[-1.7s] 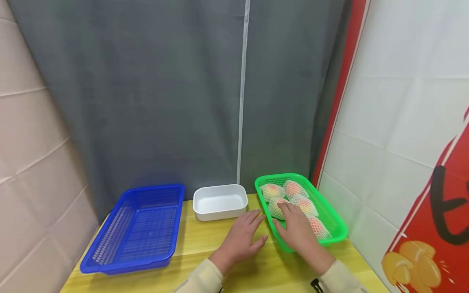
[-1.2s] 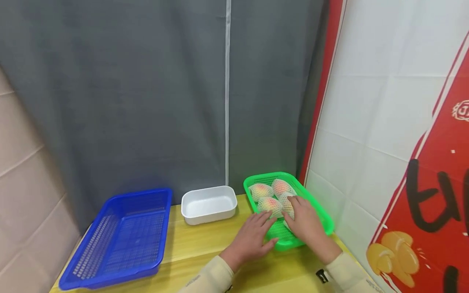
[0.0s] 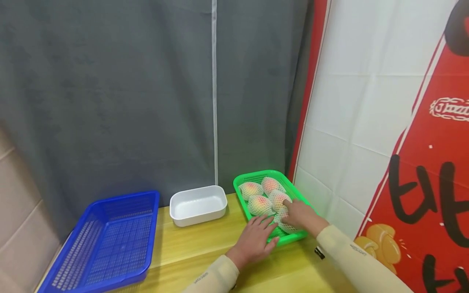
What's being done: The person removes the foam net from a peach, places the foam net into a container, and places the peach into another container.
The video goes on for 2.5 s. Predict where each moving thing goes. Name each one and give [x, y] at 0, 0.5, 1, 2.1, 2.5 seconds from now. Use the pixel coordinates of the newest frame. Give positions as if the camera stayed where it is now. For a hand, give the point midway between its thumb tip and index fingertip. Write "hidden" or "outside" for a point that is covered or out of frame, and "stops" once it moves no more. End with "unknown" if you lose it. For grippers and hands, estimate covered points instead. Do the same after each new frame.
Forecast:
pink-orange peach: [289, 223] [287, 222] [286, 222] [275, 206] hidden
white foam net: [287, 224] [284, 222] [283, 223] [273, 205] hidden
left hand: [278, 232] [279, 233] [278, 234] [255, 224] unknown
right hand: [283, 213] [281, 225] [281, 225] [265, 208] unknown

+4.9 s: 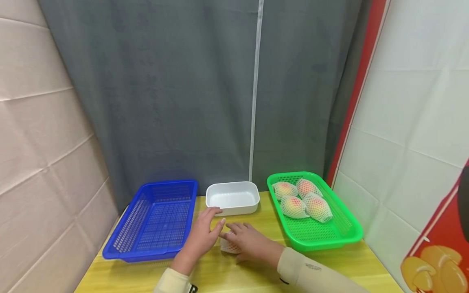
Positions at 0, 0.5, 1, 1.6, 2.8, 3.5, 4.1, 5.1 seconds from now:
pink-orange peach: [232, 243] [236, 238] [236, 238] [235, 237] [241, 217] [242, 217] [239, 220] [237, 222]
white foam net: [230, 243] [236, 238] [236, 238] [234, 237] [238, 217] [241, 218] [239, 220] [238, 222]
left hand: [222, 217] [222, 222] [220, 226] [219, 228] [218, 219] [227, 220] [230, 224] [231, 226]
right hand: [225, 249] [240, 231] [239, 232] [235, 240] [238, 219] [239, 220] [235, 224] [234, 227]

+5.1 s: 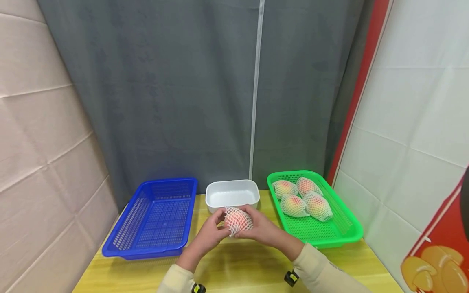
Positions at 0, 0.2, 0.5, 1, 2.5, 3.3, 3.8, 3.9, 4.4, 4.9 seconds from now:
pink-orange peach: [237, 221] [237, 221] [235, 220] [231, 222] [227, 222] stops
white foam net: [237, 221] [237, 221] [238, 220] [239, 221] [243, 214] [239, 191] [238, 188] [237, 186] [238, 189] [238, 192]
right hand: [233, 225] [233, 225] [234, 225] [241, 228] [251, 214] [245, 191] [242, 185] [242, 184] [243, 187] [243, 189]

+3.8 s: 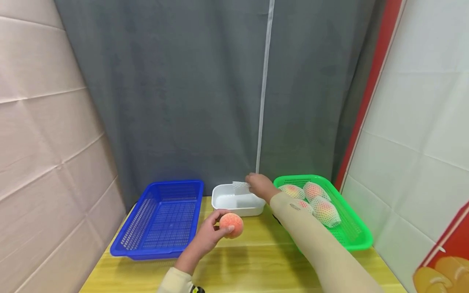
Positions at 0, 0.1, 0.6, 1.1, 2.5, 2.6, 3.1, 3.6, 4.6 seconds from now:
white foam net: [243, 190] [243, 189] [244, 192] [244, 195] [237, 201] stops
right hand: [248, 188] [248, 187] [249, 190] [249, 192] [247, 206] [247, 205] [245, 202] [245, 208] [249, 235]

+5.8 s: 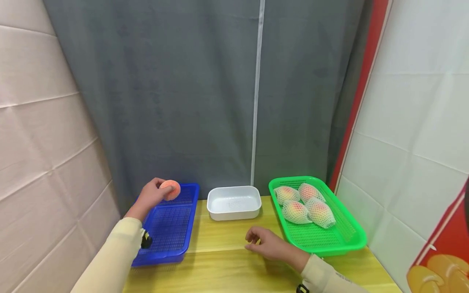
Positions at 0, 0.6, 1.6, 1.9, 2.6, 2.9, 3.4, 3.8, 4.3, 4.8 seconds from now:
pink-orange peach: [170, 190] [160, 182] [156, 198] [157, 200] [158, 203] stops
left hand: [168, 187] [155, 179] [150, 196] [151, 199] [154, 206] [155, 207] [154, 206] [153, 204] [152, 203] [169, 184]
right hand: [245, 246] [247, 250] [250, 256] [250, 259] [250, 261] [250, 263] [251, 266] [250, 267] [250, 266] [250, 262]

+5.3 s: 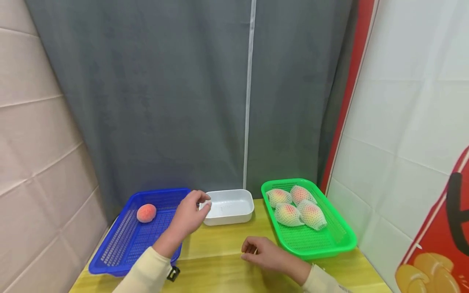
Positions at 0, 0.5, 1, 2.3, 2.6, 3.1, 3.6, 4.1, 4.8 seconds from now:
left hand: [209, 204] [231, 239] [232, 242] [277, 230] [290, 236] [303, 241] [304, 243] [303, 245] unknown
right hand: [242, 259] [243, 252] [244, 250] [290, 222] [295, 220] [302, 216] [306, 212] [304, 212] unknown

